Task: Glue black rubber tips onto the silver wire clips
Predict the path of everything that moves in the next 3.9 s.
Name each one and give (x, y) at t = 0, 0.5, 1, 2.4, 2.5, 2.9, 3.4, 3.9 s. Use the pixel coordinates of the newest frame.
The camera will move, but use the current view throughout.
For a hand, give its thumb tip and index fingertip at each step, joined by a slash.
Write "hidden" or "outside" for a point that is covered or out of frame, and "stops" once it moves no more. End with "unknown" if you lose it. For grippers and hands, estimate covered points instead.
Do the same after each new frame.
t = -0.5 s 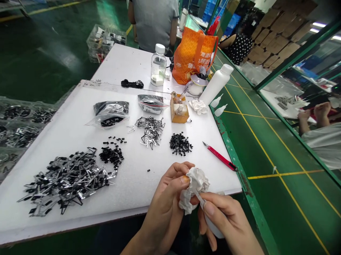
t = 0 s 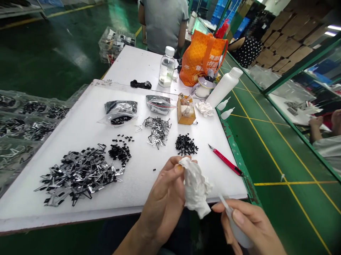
crumpled white tissue: (196, 187) (199, 201) (201, 205) (207, 196) (208, 197) (218, 164) (211, 163) (216, 164)
small glue bottle with long nozzle: (239, 229) (230, 233) (229, 234) (248, 243) (250, 243) (244, 168) (222, 167) (224, 167)
left hand: (189, 164)/(184, 163) (200, 177)/(200, 187) (209, 184)/(205, 191) (201, 170)/(198, 175) (202, 171)/(199, 176) (197, 173)/(196, 170) (162, 142)/(159, 133) (152, 161)/(155, 160)
right hand: (226, 207)/(209, 210) (221, 211)/(204, 209) (217, 207)/(201, 213) unknown

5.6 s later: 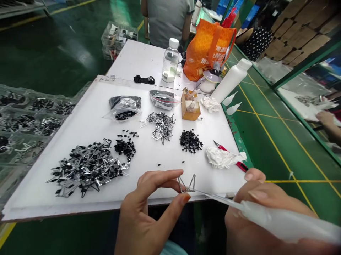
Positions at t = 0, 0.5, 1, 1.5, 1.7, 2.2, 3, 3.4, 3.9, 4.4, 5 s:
small glue bottle with long nozzle: hidden (273, 210) (269, 206) (269, 206) (269, 206) (268, 206) (269, 206) (268, 206) (265, 205) (284, 207) (281, 203)

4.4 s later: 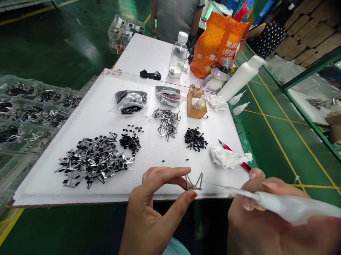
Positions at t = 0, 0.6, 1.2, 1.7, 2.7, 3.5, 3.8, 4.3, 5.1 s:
small glue bottle with long nozzle: (297, 210) (295, 206) (294, 207) (290, 206) (211, 164) (211, 176) (217, 180) (220, 185) (219, 185)
silver wire clip: (194, 183) (194, 183) (193, 183) (193, 183) (116, 154) (153, 167) (166, 169) (181, 179) (184, 178)
left hand: (189, 187)/(193, 172) (189, 187)/(194, 172) (188, 187)/(192, 172) (188, 187)/(192, 172) (120, 153)/(107, 142) (149, 167)/(145, 152) (162, 170)/(165, 155) (174, 181)/(180, 175) (175, 183)/(186, 177)
right hand: outside/(267, 192) (333, 210)/(264, 189) (330, 216)/(265, 192) (325, 212)/(263, 189) (199, 161)/(201, 160) (200, 170)/(196, 171) (205, 175)/(203, 175) (204, 179)/(205, 178) (204, 178)/(206, 179)

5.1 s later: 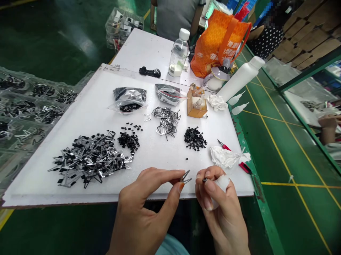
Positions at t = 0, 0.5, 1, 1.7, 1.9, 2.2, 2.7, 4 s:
small glue bottle with long nozzle: (221, 186) (215, 189) (217, 190) (220, 191) (220, 189) (220, 186) (214, 107) (241, 153)
silver wire clip: (185, 178) (192, 182) (194, 184) (197, 186) (197, 186) (196, 185) (185, 191) (172, 173)
black rubber tip: (205, 180) (194, 184) (195, 187) (197, 188) (197, 188) (196, 186) (179, 179) (169, 173)
left hand: (176, 183)/(188, 177) (179, 185)/(188, 180) (180, 187)/(190, 184) (178, 191)/(197, 187) (179, 189)/(198, 187) (180, 190)/(190, 183) (175, 181)/(178, 169) (159, 176)/(162, 161)
right hand: (206, 178)/(208, 179) (192, 185)/(194, 186) (193, 186)/(196, 189) (196, 188)/(202, 187) (195, 187)/(204, 185) (203, 182)/(202, 172) (199, 104)/(200, 98) (261, 117)/(241, 129)

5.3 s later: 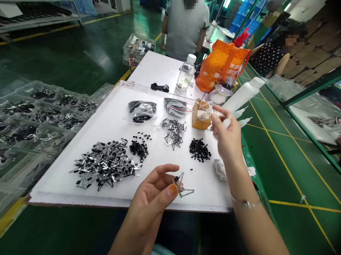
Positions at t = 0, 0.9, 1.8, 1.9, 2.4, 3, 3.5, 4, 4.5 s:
small glue bottle with long nozzle: (226, 123) (224, 201) (218, 193) (217, 178) (218, 182) (230, 193) (227, 195) (225, 199) (222, 204)
silver wire clip: (183, 187) (193, 192) (189, 196) (187, 197) (181, 188) (185, 182) (191, 184) (194, 187) (201, 190)
black rubber tip: (176, 179) (185, 192) (182, 195) (178, 195) (173, 185) (177, 180) (182, 183) (187, 187) hidden
black rubber tip: hidden hidden hidden hidden hidden (218, 187) (213, 187) (211, 188) (202, 193)
left hand: (176, 179)/(175, 169) (180, 189)/(191, 189) (185, 198)/(193, 184) (185, 198)/(185, 182) (184, 188)/(178, 172) (186, 184)/(182, 165) (188, 188)/(191, 166) (185, 192)/(196, 170) (184, 197)/(202, 177)
right hand: (211, 116)/(211, 111) (199, 193)/(200, 190) (205, 176)/(196, 177) (200, 170)/(195, 170) (201, 168)/(199, 172) (219, 183)/(215, 185) (215, 186)/(215, 185) (211, 186)/(213, 189) (202, 192)/(205, 195)

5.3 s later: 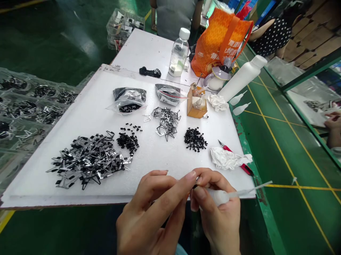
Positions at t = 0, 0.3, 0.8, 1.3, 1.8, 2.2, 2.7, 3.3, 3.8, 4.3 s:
small glue bottle with long nozzle: (218, 197) (219, 196) (216, 195) (231, 118) (215, 99) (242, 109) (238, 181) (249, 112) (212, 150) (212, 193)
silver wire clip: (195, 183) (196, 181) (193, 181) (178, 178) (169, 177) (168, 181) (171, 180) (170, 179) (168, 183) (193, 192)
black rubber tip: hidden hidden hidden (170, 176) (161, 174) (158, 183) (162, 182) (160, 180) (158, 187) hidden
black rubber tip: (194, 186) (194, 185) (192, 183) (183, 181) (175, 179) (174, 183) (177, 182) (176, 180) (175, 181) (195, 192)
thin metal needle: hidden hidden hidden hidden hidden (218, 96) (210, 171) (220, 101) hidden hidden
left hand: (173, 193)/(193, 177) (174, 190)/(194, 174) (173, 188)/(190, 172) (178, 178)/(176, 161) (170, 175)/(166, 158) (163, 185)/(167, 164) (166, 184)/(172, 164) (164, 183)/(166, 160) (159, 186)/(161, 174) (176, 191)/(194, 188)
right hand: (193, 185)/(198, 187) (192, 184)/(197, 185) (192, 182)/(202, 172) (212, 109)/(215, 101) (200, 93)/(199, 99) (236, 87)/(225, 94) (254, 157)/(239, 163) (244, 92)/(233, 99) (199, 133)/(193, 123) (196, 197)/(194, 178)

